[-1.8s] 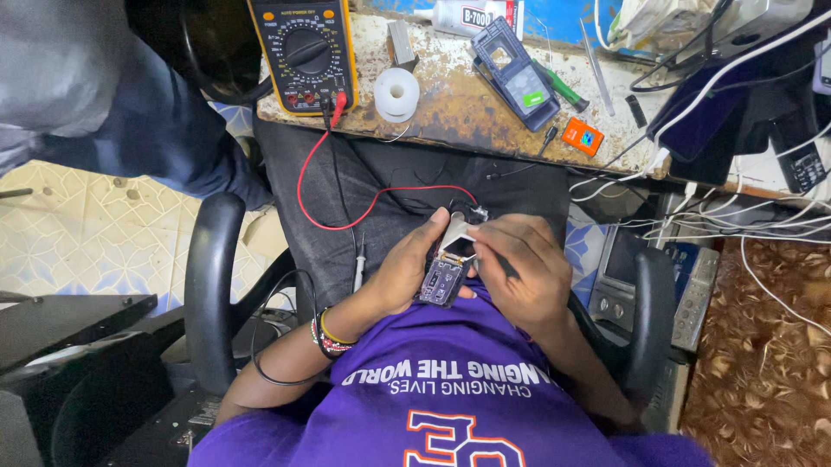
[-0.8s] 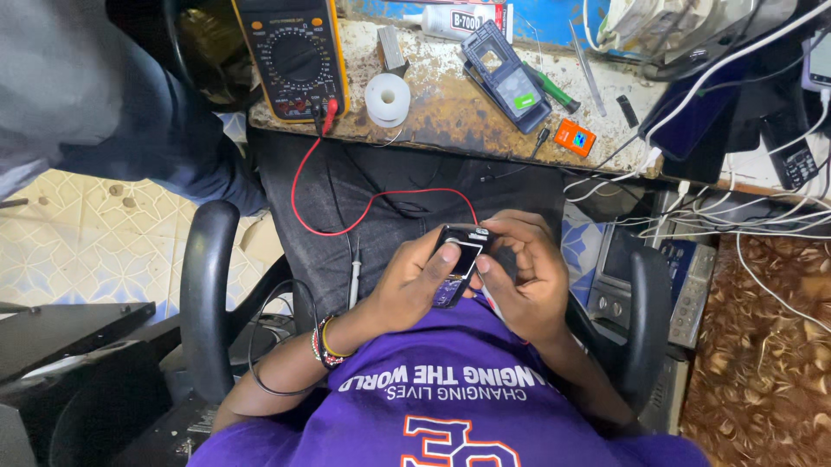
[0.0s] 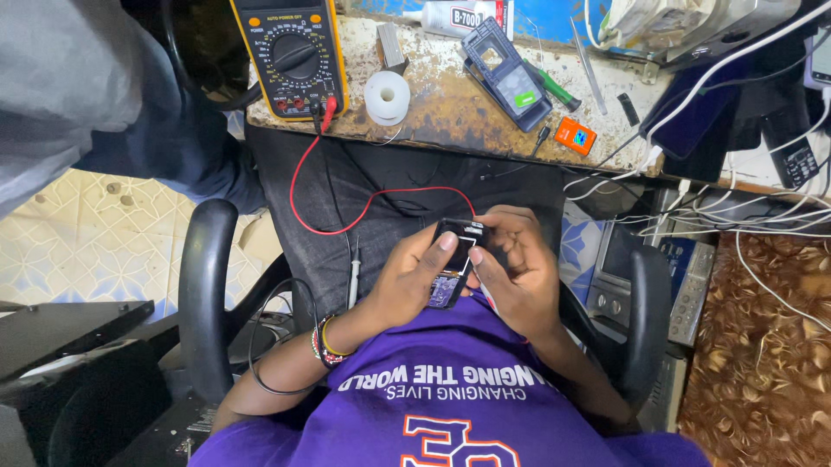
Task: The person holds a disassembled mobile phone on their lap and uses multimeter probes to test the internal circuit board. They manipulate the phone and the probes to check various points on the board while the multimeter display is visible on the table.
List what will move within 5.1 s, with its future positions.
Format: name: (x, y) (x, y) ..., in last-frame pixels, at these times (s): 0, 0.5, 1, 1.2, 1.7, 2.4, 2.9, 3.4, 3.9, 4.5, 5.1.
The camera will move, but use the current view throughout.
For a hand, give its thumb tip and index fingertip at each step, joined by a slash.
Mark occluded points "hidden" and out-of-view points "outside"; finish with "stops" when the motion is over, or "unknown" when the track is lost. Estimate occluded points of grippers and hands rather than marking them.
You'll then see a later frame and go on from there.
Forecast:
disassembled black keypad phone: (454, 263) (427, 232) (418, 234) (418, 233) (422, 214) (411, 212) (412, 222) (419, 229) (426, 227) (421, 217) (479, 225)
orange phone battery: (575, 136) (575, 136) (567, 131) (568, 131) (588, 124) (511, 210) (445, 264) (423, 259) (434, 254) hidden hidden
left hand: (457, 240)/(480, 266) (424, 201)/(445, 205) (449, 233)/(421, 169) (448, 226)/(431, 166) (440, 175)/(468, 141) (415, 172)/(457, 138) (412, 185)/(473, 146) (422, 202)/(485, 153) (440, 198)/(448, 136) (467, 206)/(395, 129) (473, 264)/(503, 218)
right hand: (476, 252)/(482, 220) (494, 218)/(500, 191) (573, 142)/(580, 111) (571, 149)/(576, 113) (591, 128)/(589, 105) (524, 205)/(508, 176) (459, 280)/(466, 241) (451, 253)/(454, 231) (451, 244)/(452, 218) (441, 265)/(429, 232) (474, 266)/(455, 256)

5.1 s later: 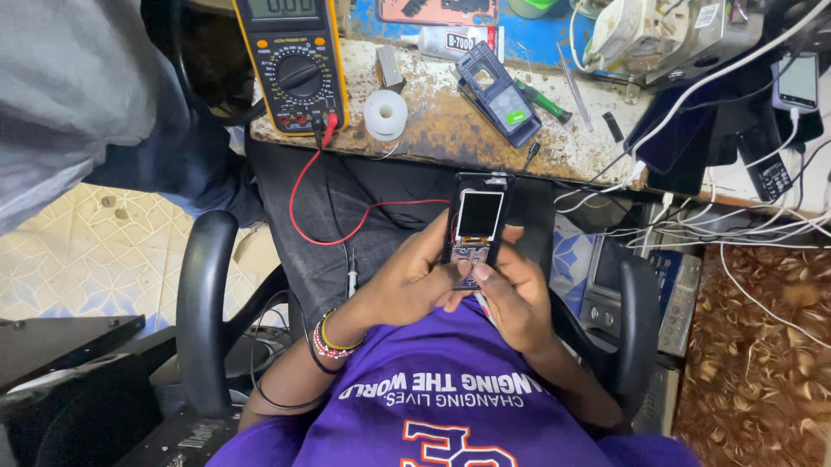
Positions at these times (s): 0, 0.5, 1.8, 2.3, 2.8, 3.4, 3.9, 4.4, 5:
disassembled black keypad phone: (476, 230) (479, 230) (478, 231) (477, 231) (477, 231) (479, 231) (480, 233) (481, 245) (489, 253)
left hand: (472, 266)/(499, 223) (475, 261)/(506, 224) (473, 263)/(505, 221) (472, 262)/(503, 218) (471, 263)/(500, 222) (472, 258)/(502, 218) (474, 258)/(506, 214) (469, 273)/(511, 239) (472, 279)/(500, 251)
right hand: (472, 269)/(454, 261) (478, 269)/(464, 261) (480, 265)/(467, 257) (479, 264)/(466, 257) (480, 265)/(467, 257) (480, 267)/(468, 259) (480, 269)/(467, 260) (482, 288)/(460, 283) (486, 293)/(465, 296)

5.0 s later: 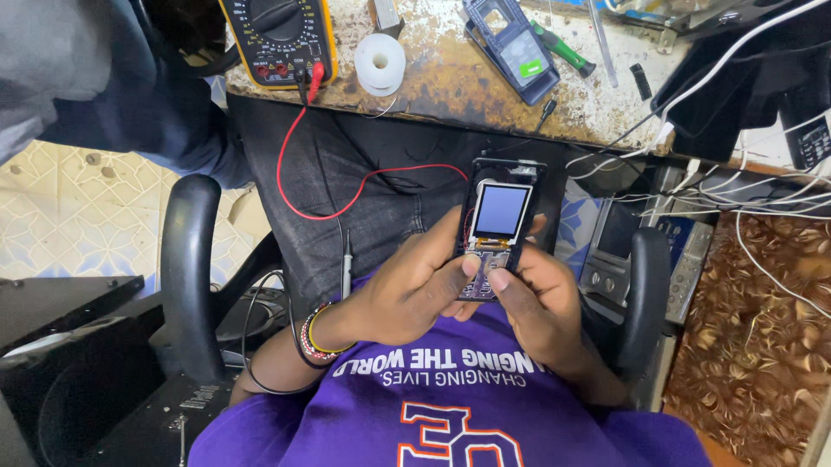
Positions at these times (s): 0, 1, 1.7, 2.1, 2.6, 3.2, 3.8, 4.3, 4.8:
disassembled black keypad phone: (497, 230) (496, 231) (495, 221) (496, 206) (545, 190) (501, 206) (497, 206) (491, 228) (497, 251)
left hand: (478, 264)/(511, 227) (472, 256)/(506, 208) (467, 250)/(501, 207) (465, 252)/(495, 195) (476, 243)/(479, 217) (475, 237)/(484, 214) (486, 247)/(501, 203) (475, 253)/(497, 254) (482, 291)/(521, 248)
right hand: (492, 274)/(468, 274) (482, 258)/(466, 271) (476, 255)/(463, 260) (503, 235)/(479, 232) (524, 233)/(502, 207) (500, 237)/(493, 213) (488, 244)/(474, 232) (492, 262)/(479, 260) (492, 295)/(470, 292)

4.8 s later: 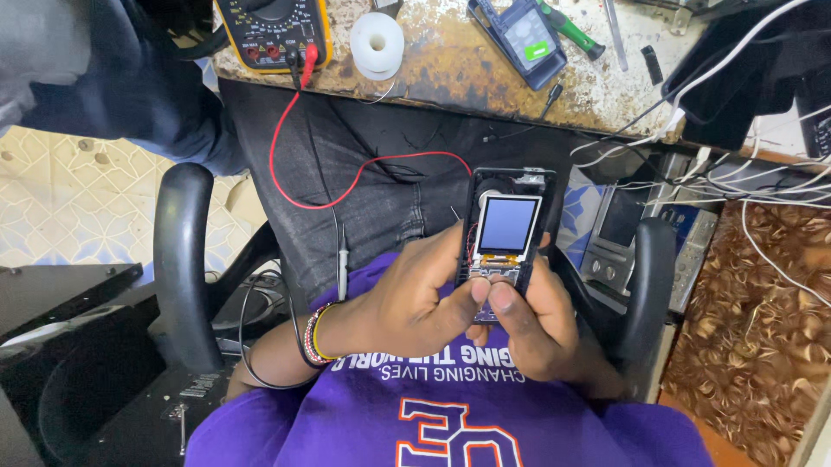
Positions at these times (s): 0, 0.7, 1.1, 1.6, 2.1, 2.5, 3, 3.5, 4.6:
disassembled black keypad phone: (503, 245) (503, 251) (503, 252) (485, 225) (473, 196) (477, 204) (464, 195) (447, 198) (422, 162)
left hand: (488, 290)/(528, 242) (482, 296)/(521, 243) (484, 295)/(526, 246) (471, 251)/(489, 206) (446, 187)/(490, 161) (440, 191)/(495, 174) (499, 215)/(494, 177) (471, 206)/(459, 141) (461, 159)/(442, 114)
right hand: (496, 290)/(473, 286) (497, 298)/(480, 301) (495, 297)/(475, 297) (475, 265)/(467, 272) (538, 216)/(524, 175) (539, 218)/(524, 172) (531, 216)/(528, 165) (440, 287)/(465, 192) (507, 174)/(517, 164)

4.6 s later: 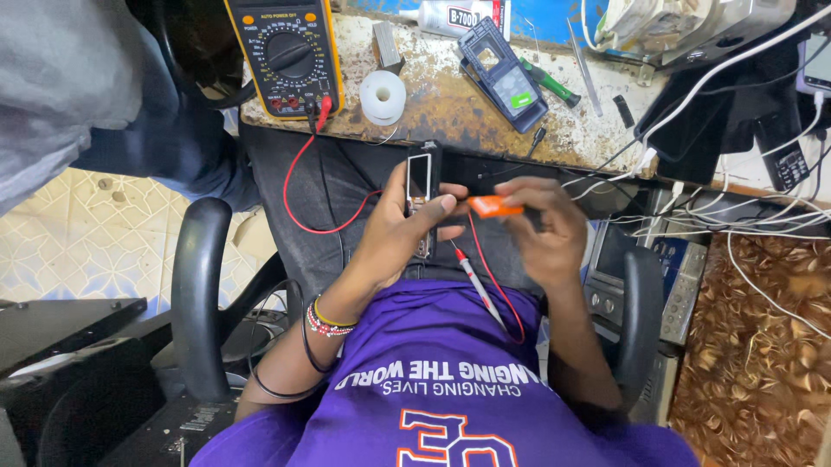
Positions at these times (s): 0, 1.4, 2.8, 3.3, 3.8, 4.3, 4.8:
disassembled black keypad phone: (421, 201) (451, 120) (451, 120) (451, 120) (451, 120) (455, 117) (463, 117)
orange phone battery: (495, 206) (571, 126) stops
thin black charging cable: (500, 177) (500, 177) (500, 177) (500, 177) (500, 177) (480, 192) (495, 183)
left hand: (455, 198)/(438, 160) (438, 187)/(447, 167) (425, 217)/(420, 221) (423, 202)/(432, 203) (417, 206)/(428, 206) (457, 143)/(469, 166) (479, 137)/(478, 166)
right hand: (495, 211)/(504, 202) (491, 156)/(476, 172) (464, 219)/(456, 223) (494, 198)/(487, 194) (533, 217)/(524, 204) (488, 196)/(490, 186) (495, 179)/(501, 176)

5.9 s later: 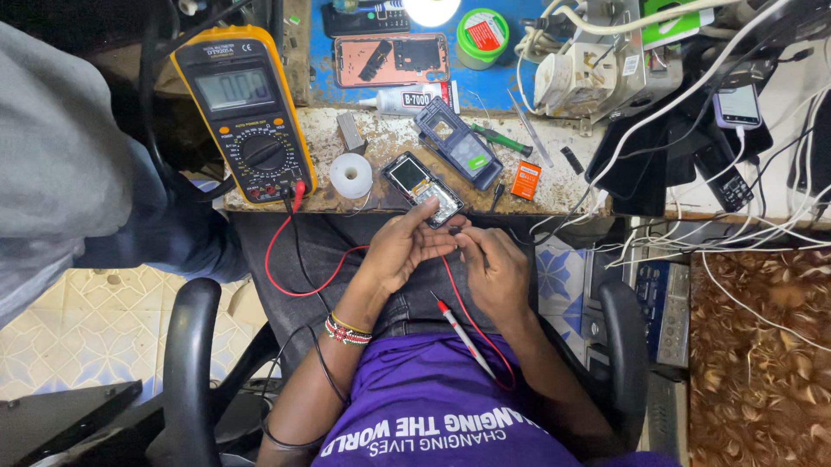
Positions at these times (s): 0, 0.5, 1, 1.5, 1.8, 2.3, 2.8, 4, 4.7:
disassembled black keypad phone: (423, 189) (424, 189) (422, 189) (418, 199) (440, 218) (461, 218) (469, 215) (459, 219) (441, 229)
thin black charging cable: (456, 232) (454, 228) (453, 232) (454, 241) (469, 272) (483, 280) (485, 284) (475, 285) (473, 288)
left hand: (440, 196)/(451, 223) (440, 200)/(450, 224) (444, 207)/(447, 230) (438, 218)/(445, 243) (460, 242)/(441, 272) (468, 258)/(474, 249) (477, 279)/(483, 247) (460, 273)/(465, 249) (434, 238)/(439, 210)
right hand: (459, 236)/(459, 234) (460, 231)/(456, 236) (455, 234)/(455, 242) (455, 244)/(456, 248) (466, 233)/(460, 237) (486, 236)/(478, 239) (493, 239)/(486, 242) (481, 244)/(475, 246) (472, 248)/(464, 250)

